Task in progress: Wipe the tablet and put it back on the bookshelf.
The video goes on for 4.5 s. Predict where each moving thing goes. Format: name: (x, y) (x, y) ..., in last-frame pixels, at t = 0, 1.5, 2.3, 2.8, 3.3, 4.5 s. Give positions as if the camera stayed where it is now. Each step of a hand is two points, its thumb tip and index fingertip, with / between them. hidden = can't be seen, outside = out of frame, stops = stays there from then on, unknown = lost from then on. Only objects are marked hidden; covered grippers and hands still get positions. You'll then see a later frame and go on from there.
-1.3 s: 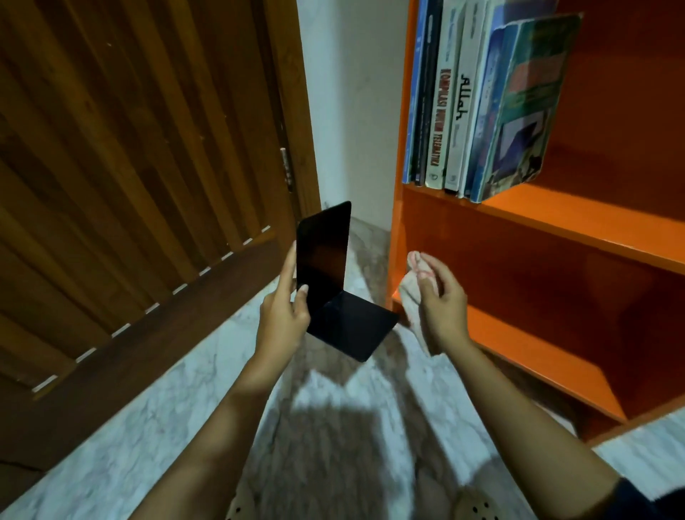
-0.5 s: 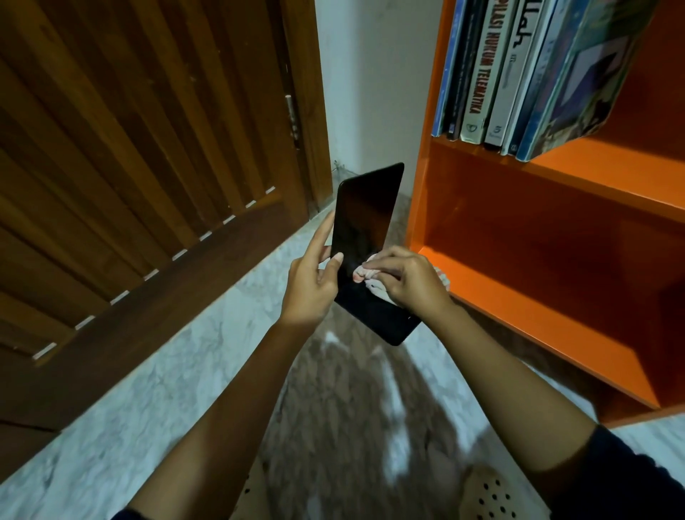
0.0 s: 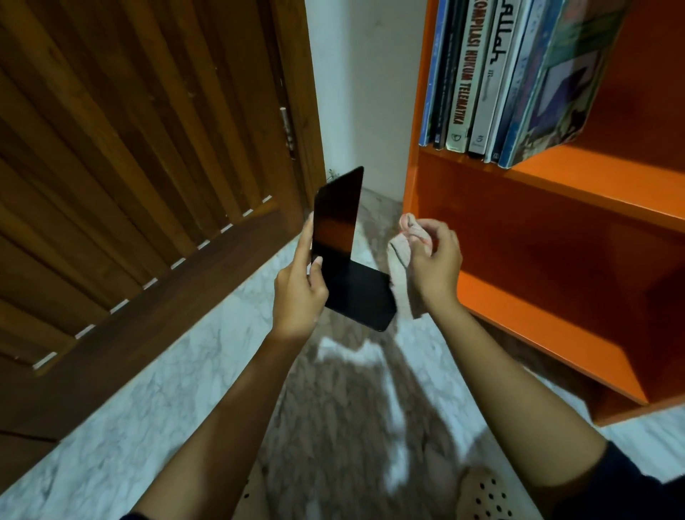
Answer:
black L-shaped bookend (tablet): (342, 255) (327, 280) (359, 268) (605, 134) outside (631, 95)
pink checked cloth: (404, 263) (402, 351) (406, 404) hidden hidden hidden
row of books: (508, 77) (508, 77) (508, 77) (508, 77) (508, 77) outside
left hand: (322, 258)/(312, 210) (302, 284)/(291, 251) (331, 262)/(324, 221) (486, 70)/(523, 11) (556, 100)/(442, 40) (566, 68)/outside
right hand: (416, 239)/(414, 226) (403, 352)/(397, 344) (422, 238)/(426, 212) outside outside (662, 78)/outside

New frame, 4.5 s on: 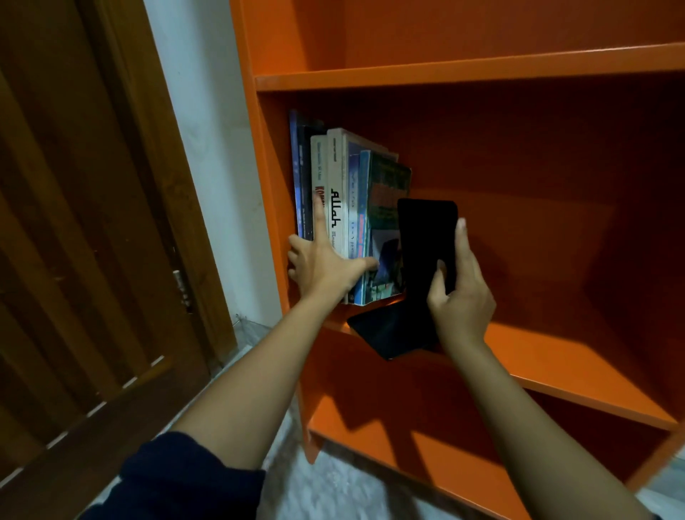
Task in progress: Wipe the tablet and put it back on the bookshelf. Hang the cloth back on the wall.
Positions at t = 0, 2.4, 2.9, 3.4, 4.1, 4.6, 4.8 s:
black L-shaped bookend (tablet): (423, 279) hidden hidden (370, 259) (366, 281) stops
row of books: (345, 214) (324, 226) (326, 226) (325, 226) (326, 261) stops
left hand: (379, 258)/(313, 192) (345, 260)/(329, 221) (346, 263)/(330, 226) (338, 275)/(326, 228) (301, 490)/(301, 461) outside outside

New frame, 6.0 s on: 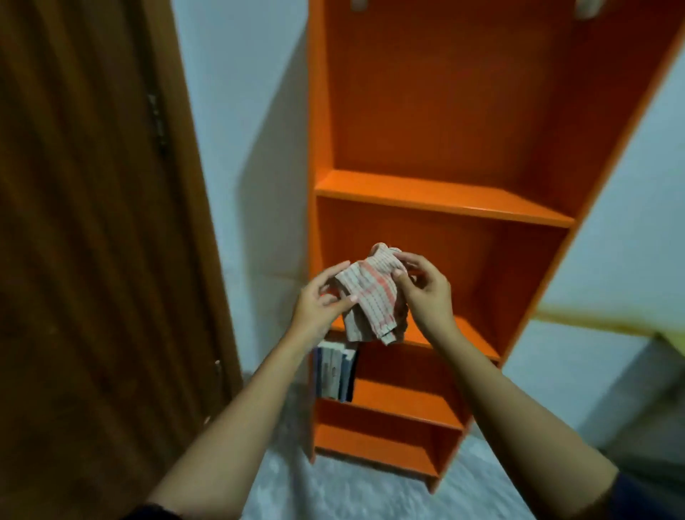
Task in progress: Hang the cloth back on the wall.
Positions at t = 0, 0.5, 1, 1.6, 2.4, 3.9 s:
pink checked cloth: (372, 294) outside outside outside outside outside
left hand: (355, 301)/(350, 267) outside outside outside outside outside
right hand: (396, 271)/(391, 256) outside outside outside outside outside

